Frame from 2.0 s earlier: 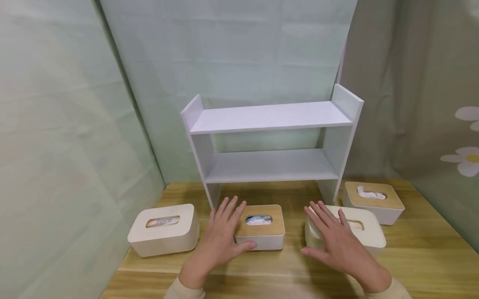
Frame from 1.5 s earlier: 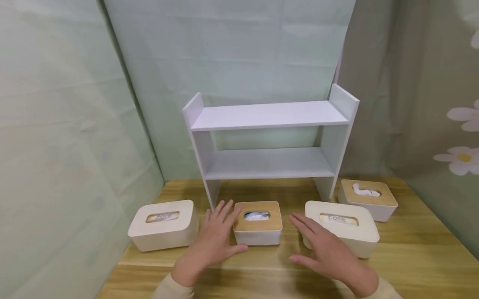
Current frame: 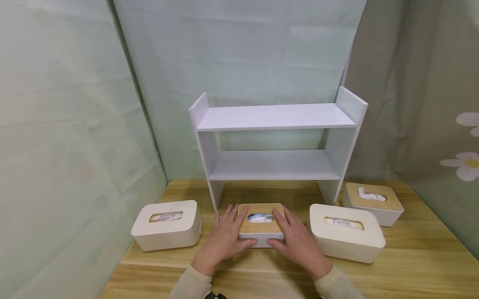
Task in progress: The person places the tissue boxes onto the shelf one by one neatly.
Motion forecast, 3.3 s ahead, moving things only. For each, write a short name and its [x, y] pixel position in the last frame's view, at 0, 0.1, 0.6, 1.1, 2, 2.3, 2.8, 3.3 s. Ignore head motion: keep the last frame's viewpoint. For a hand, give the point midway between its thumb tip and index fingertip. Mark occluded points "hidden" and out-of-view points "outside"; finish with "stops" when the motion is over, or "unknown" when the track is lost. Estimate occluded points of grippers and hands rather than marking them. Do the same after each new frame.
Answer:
white tissue box with wooden lid: [261, 225] [261, 225] [261, 225] [261, 221] [261, 213] [261, 200] [257, 181] [256, 172]
left hand: [244, 224] [244, 224] [244, 224] [244, 221] [243, 212] [242, 200] [238, 180] [236, 170]
right hand: [262, 226] [262, 226] [263, 226] [264, 224] [266, 215] [265, 202] [261, 182] [258, 171]

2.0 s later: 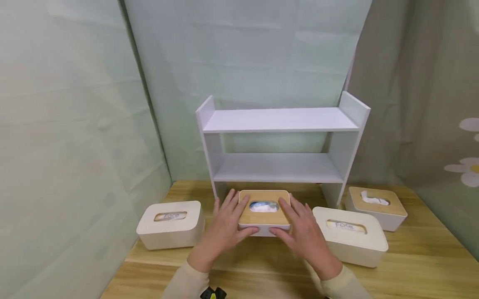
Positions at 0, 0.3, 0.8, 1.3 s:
white tissue box with wooden lid: [264, 213] [264, 201] [260, 182] [259, 173]
left hand: [246, 212] [245, 200] [242, 181] [240, 171]
right hand: [268, 216] [268, 203] [264, 184] [262, 173]

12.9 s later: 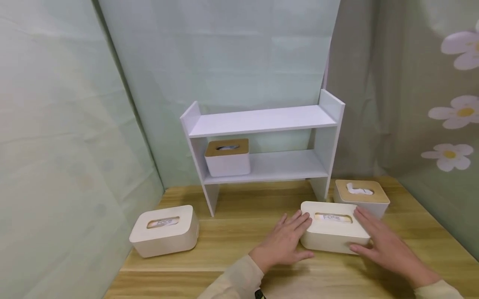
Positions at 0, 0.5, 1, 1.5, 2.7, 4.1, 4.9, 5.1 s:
cream rounded tissue box: [335, 227] [318, 227] [295, 224] [280, 221] [277, 221] stops
left hand: [306, 238] [290, 238] [269, 235] [255, 229] [252, 226] [256, 225] stops
right hand: [345, 231] [329, 229] [305, 224] [290, 220] [283, 224] stops

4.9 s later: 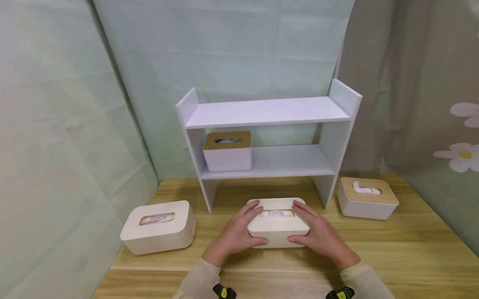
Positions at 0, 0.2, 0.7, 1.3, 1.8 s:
cream rounded tissue box: [278, 223] [278, 222] [282, 216] [289, 210] [300, 186]
left hand: [257, 225] [258, 225] [259, 220] [263, 213] [274, 188]
right hand: [283, 223] [284, 222] [290, 217] [299, 211] [310, 187]

